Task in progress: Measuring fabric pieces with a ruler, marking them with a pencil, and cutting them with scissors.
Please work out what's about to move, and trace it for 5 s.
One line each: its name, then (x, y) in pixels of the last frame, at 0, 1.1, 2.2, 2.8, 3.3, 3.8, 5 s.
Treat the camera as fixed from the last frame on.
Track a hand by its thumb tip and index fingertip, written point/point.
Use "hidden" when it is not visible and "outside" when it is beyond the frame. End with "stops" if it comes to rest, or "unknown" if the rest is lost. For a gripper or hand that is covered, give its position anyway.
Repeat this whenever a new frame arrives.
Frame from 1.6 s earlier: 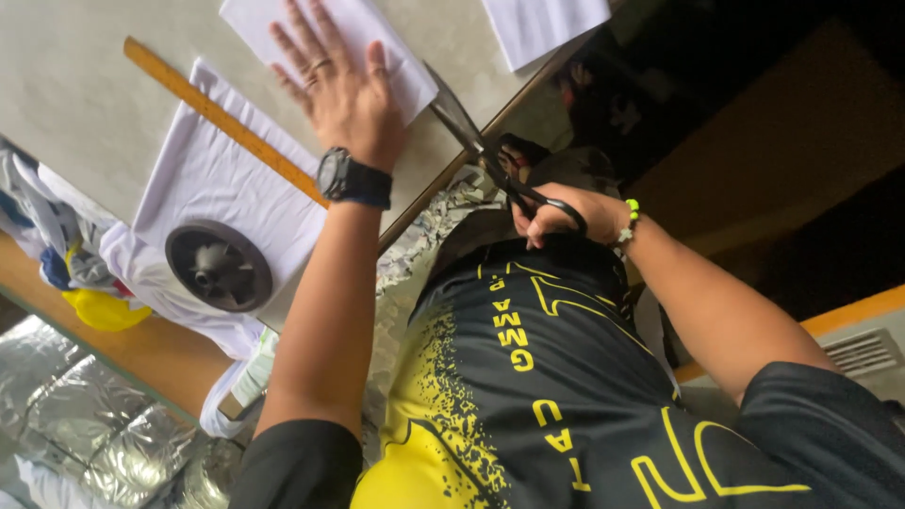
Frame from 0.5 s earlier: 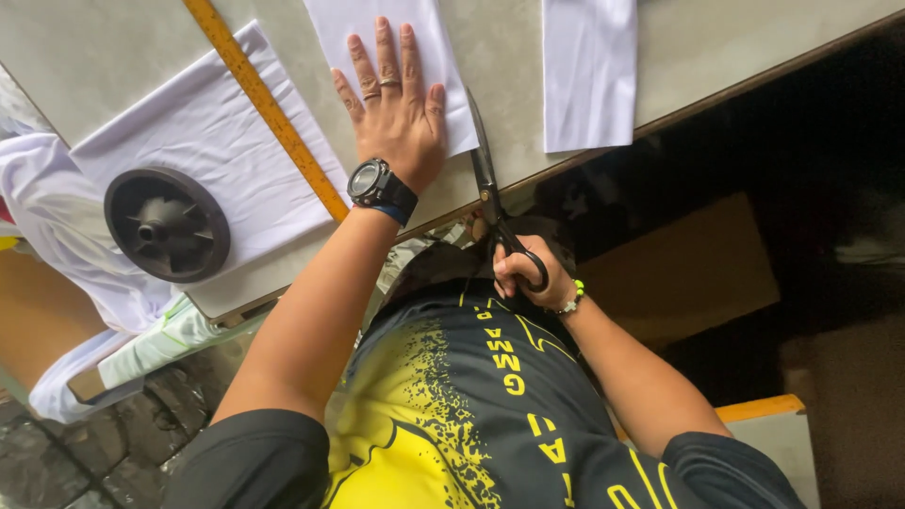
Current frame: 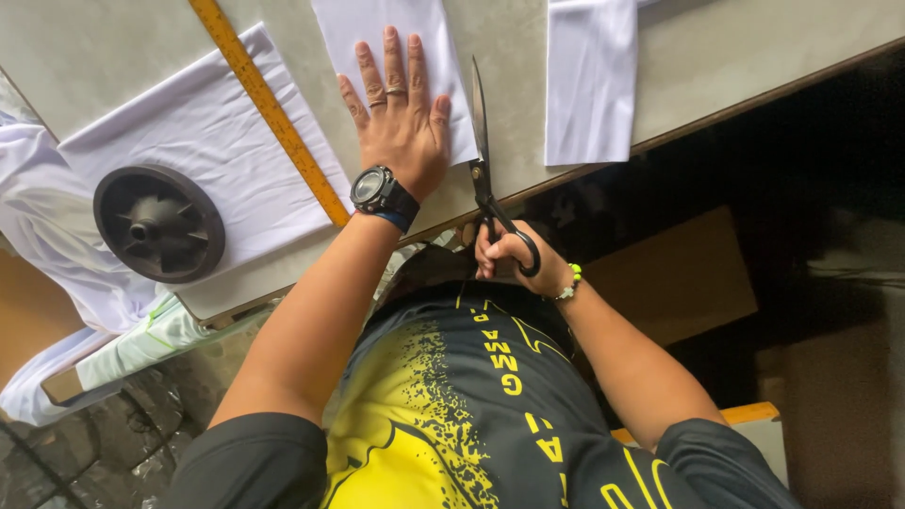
black-handled tailor scissors: (482, 177) (478, 157) (464, 118) (455, 85) (462, 45) (531, 240) (518, 244)
small folded white fabric piece: (396, 68) (393, 69) (389, 71) (387, 71) (391, 72) (405, 74) (414, 83)
left hand: (442, 95)/(412, 38) (437, 104)/(411, 39) (435, 114)/(411, 39) (435, 112)/(411, 38) (438, 110)/(412, 38) (443, 109)/(411, 37) (437, 80)/(428, 101)
right hand: (487, 255)/(492, 257) (484, 237)/(489, 242) (472, 202)/(474, 212) (456, 165)/(470, 181) (455, 127)/(471, 150) (543, 305)/(551, 309) (529, 311)/(534, 315)

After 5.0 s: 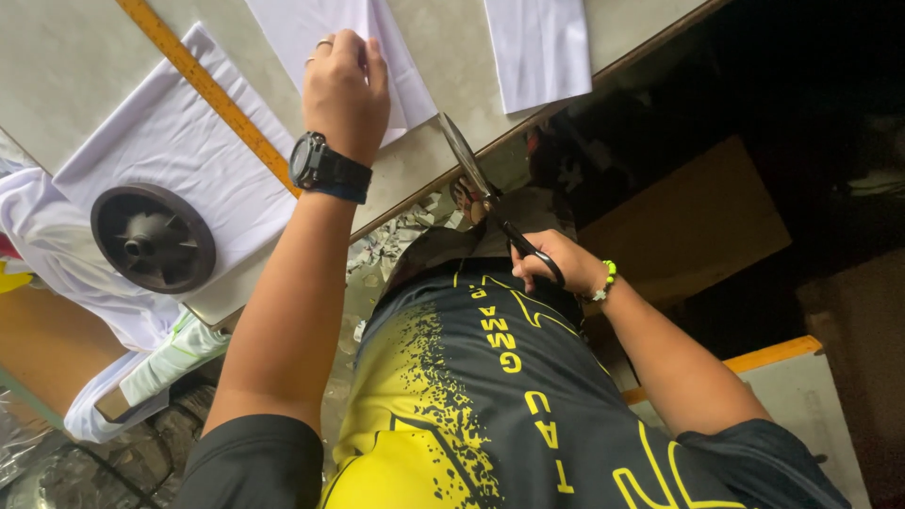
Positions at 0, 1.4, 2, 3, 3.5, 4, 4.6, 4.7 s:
black-handled tailor scissors: (493, 202) (460, 177) (453, 170) (447, 154) (434, 132) (424, 126) (401, 93) (396, 87)
small folded white fabric piece: (346, 49) (335, 43) (328, 39) (327, 46) stops
left hand: (369, 42)/(366, 67) (368, 56)/(365, 27) (373, 58)/(365, 27) (368, 56)/(360, 25) (367, 57)/(360, 25) (364, 59)/(354, 23) stops
right hand: (515, 270)/(522, 272) (479, 247)/(485, 254) (474, 240)/(481, 245) (469, 228)/(484, 237) (459, 210)/(470, 221) (447, 205)/(459, 218) (423, 175)/(434, 194) (420, 171)/(432, 192)

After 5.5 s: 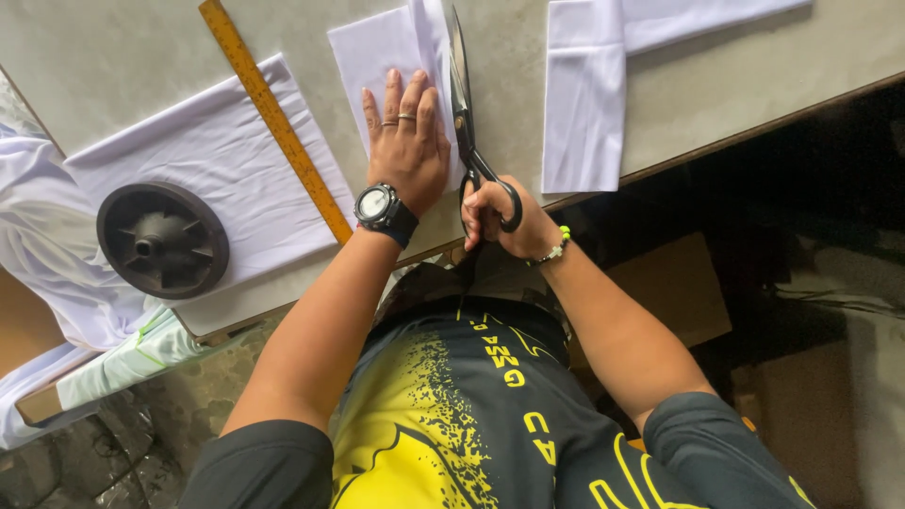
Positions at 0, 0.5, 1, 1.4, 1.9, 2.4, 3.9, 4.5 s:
black-handled tailor scissors: (464, 127) (461, 95) (533, 224) (515, 267) (509, 261) (499, 240) (485, 198) (485, 181)
small folded white fabric piece: (397, 103) (398, 100) (407, 101) (413, 108) (416, 110) (417, 108) (404, 107) (407, 104)
left hand: (436, 127)/(436, 92) (436, 128)/(434, 92) (459, 129)/(444, 111) (458, 127)/(444, 118) (457, 126)/(446, 118) (440, 125)/(444, 118) stops
right hand: (470, 199)/(474, 218) (462, 164)/(476, 190) (539, 288)/(553, 302) (529, 331)/(535, 335) (520, 323)/(521, 326) (509, 307)/(508, 308) (497, 275)/(499, 284) (486, 247)/(502, 268)

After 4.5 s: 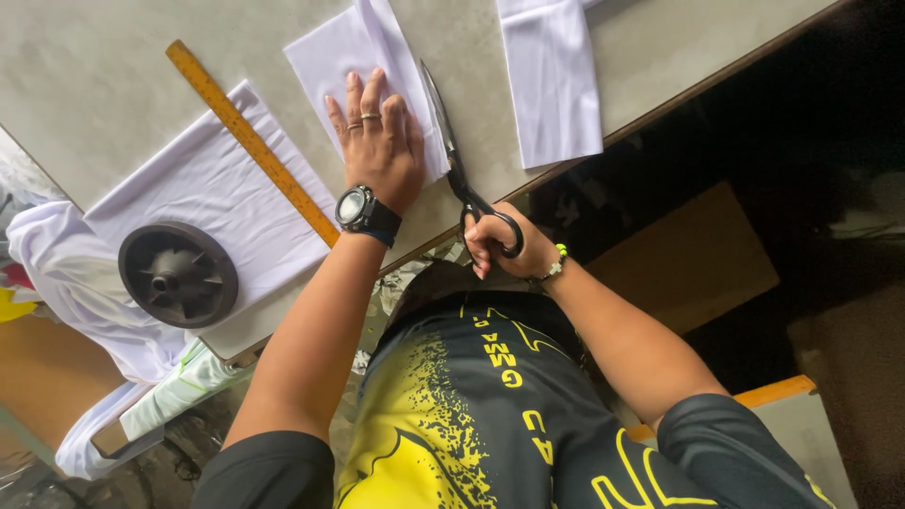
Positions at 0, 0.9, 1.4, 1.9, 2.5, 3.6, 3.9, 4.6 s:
black-handled tailor scissors: (455, 167) (434, 122) (431, 114) (421, 107) (423, 93) outside outside outside
left hand: (405, 117)/(403, 106) (407, 118)/(404, 106) (413, 114)/(402, 104) (410, 114)/(403, 104) (411, 112)/(401, 101) (413, 124)/(397, 81) (423, 119)/(401, 97) (460, 88)/(401, 22)
right hand: (468, 233)/(488, 251) (459, 198)/(468, 212) (448, 184)/(455, 204) (440, 178)/(449, 200) (439, 165)/(450, 186) (594, 88)/(604, 125) (713, 59)/(729, 90) outside

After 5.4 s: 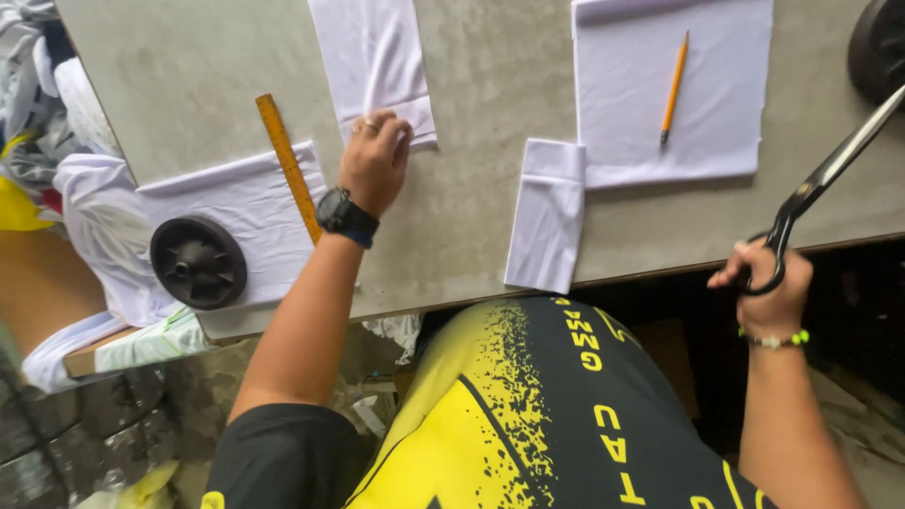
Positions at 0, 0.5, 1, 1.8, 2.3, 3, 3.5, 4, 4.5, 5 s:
black-handled tailor scissors: (803, 197) (802, 179) (798, 178) stops
left hand: (407, 131)/(405, 127) (403, 115)/(406, 121) (415, 127)/(413, 126) (411, 124)/(409, 127) (416, 128)/(413, 124) (417, 130)/(412, 127) (388, 130)/(410, 123) (419, 130)/(415, 128) stops
right hand: (740, 247)/(737, 268) (742, 232)/(737, 251) (741, 235)/(738, 248) stops

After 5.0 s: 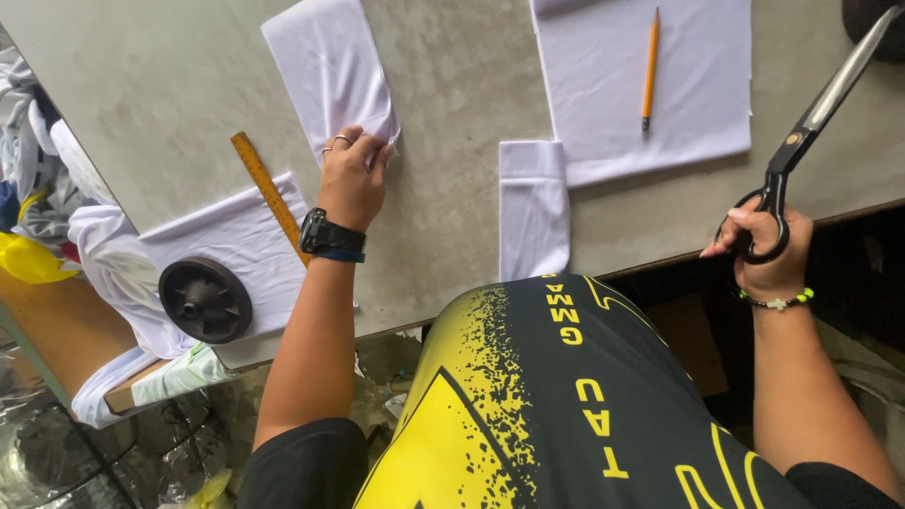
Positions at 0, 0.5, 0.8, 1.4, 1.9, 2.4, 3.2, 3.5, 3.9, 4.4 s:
small folded white fabric piece: (331, 81) (335, 90) (333, 90) (336, 92) (335, 91) (338, 90) (338, 93) stops
left hand: (385, 149)/(385, 147) (394, 155)/(392, 147) (379, 157)/(368, 127) (381, 152)/(384, 151) (391, 149)/(387, 149) (368, 147)/(374, 136) (382, 142)/(380, 142) (372, 160)/(384, 149) stops

